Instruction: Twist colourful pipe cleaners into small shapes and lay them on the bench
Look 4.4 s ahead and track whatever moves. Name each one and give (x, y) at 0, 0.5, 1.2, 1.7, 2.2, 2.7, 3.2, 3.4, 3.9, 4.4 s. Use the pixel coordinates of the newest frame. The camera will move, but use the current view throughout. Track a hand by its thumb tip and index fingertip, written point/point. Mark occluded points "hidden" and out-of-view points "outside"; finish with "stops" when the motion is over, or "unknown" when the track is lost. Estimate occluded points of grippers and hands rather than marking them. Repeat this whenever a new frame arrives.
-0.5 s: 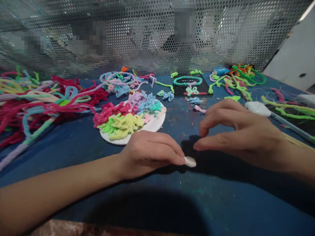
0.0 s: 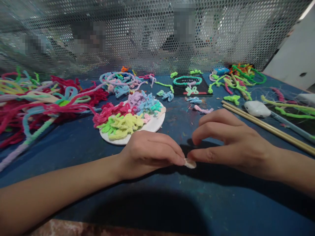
cream pipe cleaner shape: (190, 163) (184, 145) (186, 136) (169, 147) (183, 152) (204, 156) (206, 162) (204, 161) (204, 154) (202, 151)
left hand: (180, 163)/(192, 174) (183, 148)/(180, 147) (174, 141)/(178, 148) (164, 113)/(158, 121) unknown
right hand: (198, 157)/(189, 161) (192, 150)/(183, 154) (192, 140)/(189, 145) (211, 119)/(203, 121) (189, 143)/(172, 158) (196, 141)/(195, 148) (196, 144)/(191, 136) (198, 142)/(191, 134) (199, 135)/(197, 131) (196, 132)/(193, 130)

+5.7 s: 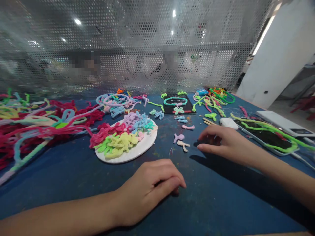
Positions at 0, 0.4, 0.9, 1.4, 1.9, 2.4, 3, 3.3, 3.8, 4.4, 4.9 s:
cream pipe cleaner shape: (183, 145) (183, 145) (180, 145) (185, 145) (202, 135) (206, 130) stops
lilac pipe cleaner shape: (179, 138) (179, 138) (179, 138) (179, 138) (196, 137) (201, 132) stops
left hand: (181, 178)/(185, 192) outside outside (179, 200)/(188, 196) (164, 176)/(173, 173) (175, 188)/(171, 189) (155, 142)/(158, 154) (161, 150)/(165, 155) (174, 180)/(174, 182) (164, 150)/(166, 156) (170, 166)/(171, 170)
right hand: (195, 147)/(199, 145) (193, 137)/(187, 134) (181, 141)/(175, 141) (191, 197)/(173, 158) (200, 141)/(205, 147) (157, 206)/(153, 160) (174, 152)/(176, 166) (184, 137)/(183, 147) (160, 194)/(159, 151) (173, 157)/(170, 160) (174, 178)/(172, 135)

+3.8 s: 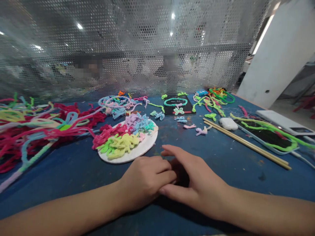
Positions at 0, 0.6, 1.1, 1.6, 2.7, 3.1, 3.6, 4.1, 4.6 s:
left hand: (174, 178)/(175, 181) (165, 150)/(166, 156) (170, 166)/(171, 169) (169, 168)/(172, 169) (167, 165)/(169, 167) (168, 163)/(170, 166) (169, 165)/(171, 169) (151, 122)/(151, 122) (147, 119)/(145, 120)
right hand: (161, 192)/(160, 151) (173, 156)/(170, 160) (174, 177)/(172, 135) (171, 168)/(173, 165) (175, 168)/(177, 173) (174, 168)/(178, 173) (174, 169)/(178, 173) (173, 171)/(173, 175) (175, 171)/(175, 174)

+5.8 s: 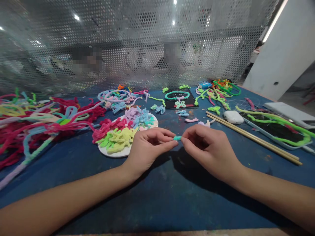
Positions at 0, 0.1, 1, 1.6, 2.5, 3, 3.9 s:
teal pipe cleaner shape: (177, 138) (177, 136) (178, 136) (177, 139) (175, 134) (177, 137) (179, 145)
left hand: (177, 143)/(173, 146) (176, 141)/(172, 142) (179, 145)/(172, 142) (173, 144)/(172, 148) (175, 138)/(173, 137) (174, 141)/(176, 139) (175, 143)/(176, 144)
right hand: (184, 141)/(183, 145) (184, 142)/(184, 146) (183, 141)/(184, 145) (179, 146)/(181, 143) (188, 134)/(189, 138) (176, 146)/(197, 144) (176, 149)/(176, 145)

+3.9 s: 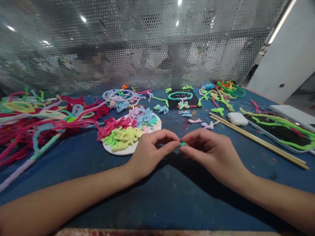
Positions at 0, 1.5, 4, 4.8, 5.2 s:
teal pipe cleaner shape: (183, 144) (191, 139) (187, 159) stops
left hand: (179, 142)/(180, 144) (187, 205)/(207, 230) outside outside outside
right hand: (180, 148)/(180, 145) (200, 145)/(199, 151) (185, 102)/(185, 100) (196, 110)/(185, 111) (207, 115)/(192, 116)

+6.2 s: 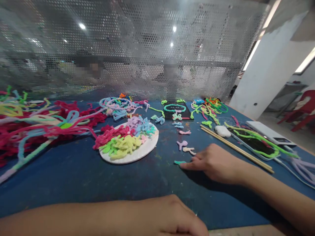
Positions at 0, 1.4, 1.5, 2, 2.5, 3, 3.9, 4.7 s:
teal pipe cleaner shape: (180, 163) (215, 145) stops
left hand: outside (177, 171)/(175, 182) (177, 159)/(175, 171) (184, 164)/(186, 147) (176, 143)/(182, 150) (178, 157)/(177, 163) (143, 118)/(140, 120) (137, 113)/(138, 115)
right hand: (199, 159)/(183, 164) (158, 171)/(165, 162) (168, 159)/(178, 166) (185, 159)/(194, 170) (187, 155)/(196, 169) (182, 170)/(182, 140) (178, 165)/(181, 173) (179, 168)/(183, 176)

